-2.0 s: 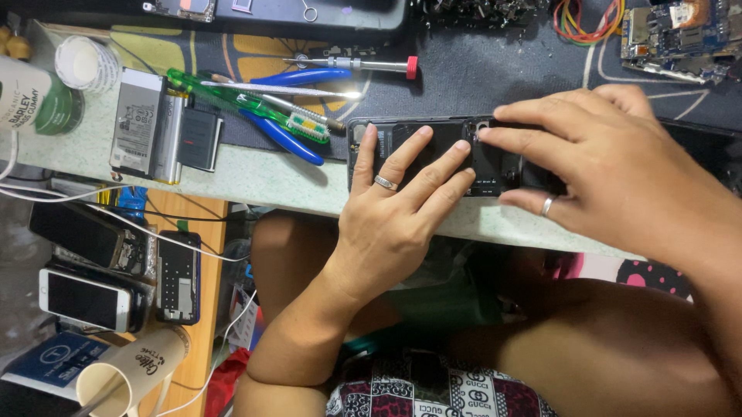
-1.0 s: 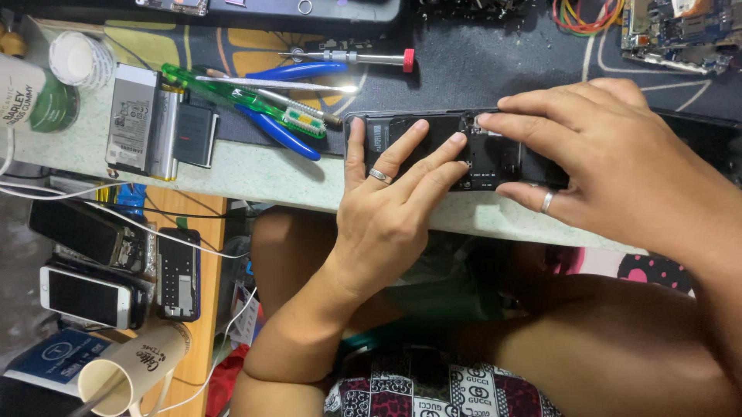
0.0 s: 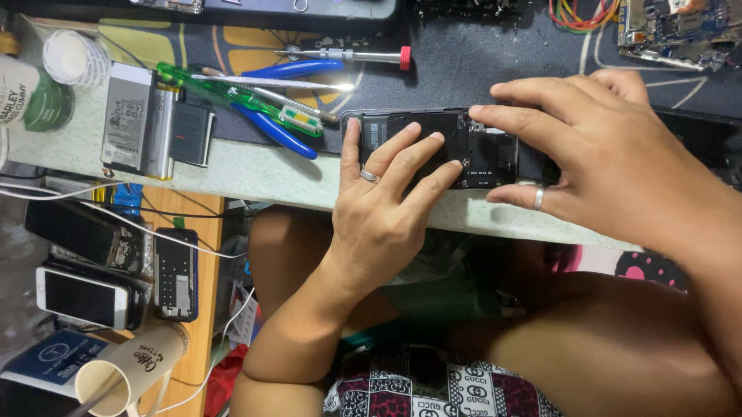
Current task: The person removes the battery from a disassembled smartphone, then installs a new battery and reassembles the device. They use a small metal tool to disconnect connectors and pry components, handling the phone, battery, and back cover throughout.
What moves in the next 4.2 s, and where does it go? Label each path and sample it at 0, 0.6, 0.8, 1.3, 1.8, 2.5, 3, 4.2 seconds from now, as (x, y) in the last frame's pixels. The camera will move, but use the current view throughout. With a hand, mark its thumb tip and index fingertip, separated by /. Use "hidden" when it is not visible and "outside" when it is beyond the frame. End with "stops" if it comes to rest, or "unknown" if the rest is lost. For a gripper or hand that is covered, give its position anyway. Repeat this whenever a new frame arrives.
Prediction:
left hand: (427, 186)/(453, 164) (426, 190)/(460, 164) (425, 192)/(458, 165) (429, 189)/(464, 158) (431, 192)/(464, 158) (421, 191)/(455, 161) (446, 195)/(464, 168) (455, 215)/(477, 178)
right hand: (499, 200)/(481, 115) (501, 196)/(481, 135) (504, 195)/(477, 125) (501, 190)/(478, 123) (501, 191)/(481, 129) (500, 192)/(480, 135) (501, 188)/(489, 128) (498, 184)/(481, 118)

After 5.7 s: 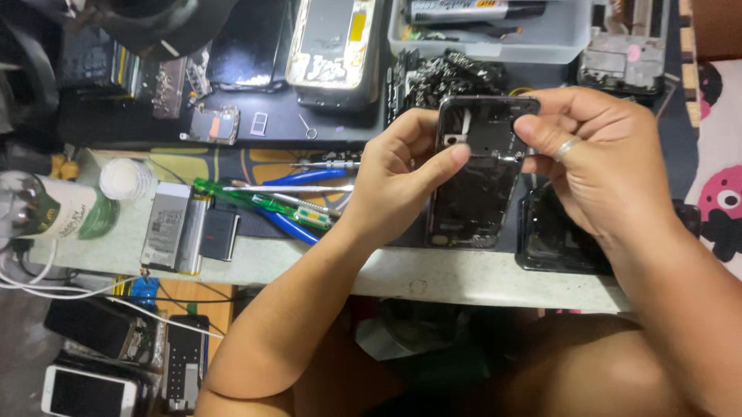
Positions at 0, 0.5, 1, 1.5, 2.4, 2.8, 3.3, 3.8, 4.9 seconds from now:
black disassembled smartphone: (479, 171) (469, 186) (464, 197) (458, 210) (472, 202) (479, 202) (481, 199) (472, 211) (461, 182)
left hand: (460, 154)/(460, 134) (450, 141)/(460, 146) (463, 146)/(464, 145) (456, 155)/(453, 165) (450, 146)/(464, 144) (457, 144)/(476, 136) (454, 146)/(474, 132) (459, 152)/(470, 150) (426, 121)/(435, 124)
right hand: (528, 125)/(524, 104) (520, 133)/(515, 124) (497, 140)/(499, 132) (488, 154)/(487, 144) (500, 141)/(496, 128) (503, 139)/(503, 125) (507, 132)/(506, 125) (489, 150)/(493, 143) (503, 143)/(495, 130)

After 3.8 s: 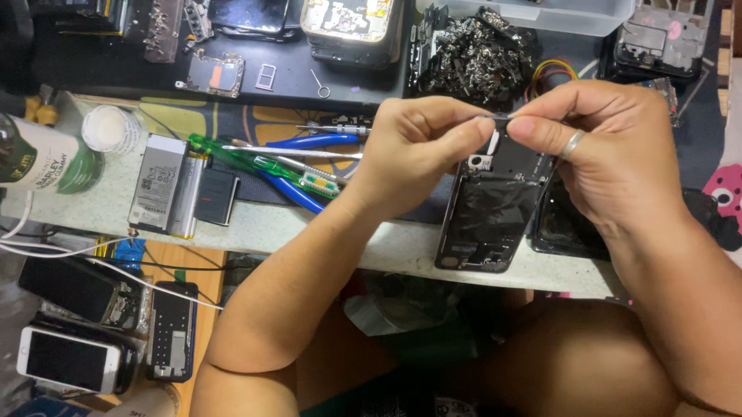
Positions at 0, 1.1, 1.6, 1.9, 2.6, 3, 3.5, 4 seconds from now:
black disassembled smartphone: (493, 192) (483, 161) (484, 167) (484, 155) (485, 151) (492, 142) (492, 162) (492, 149)
left hand: (487, 127)/(496, 126) (455, 89)/(462, 94) (456, 93)/(461, 100) (452, 85)/(459, 90) (459, 112)/(459, 105) (465, 108)/(468, 98) (461, 126)/(461, 116) (437, 90)/(454, 101)
right hand: (518, 127)/(523, 120) (531, 121)/(523, 107) (525, 125)/(528, 118) (527, 135)/(515, 102) (535, 127)/(522, 102) (544, 97)/(534, 83) (549, 115)/(540, 109) (546, 96)/(527, 89)

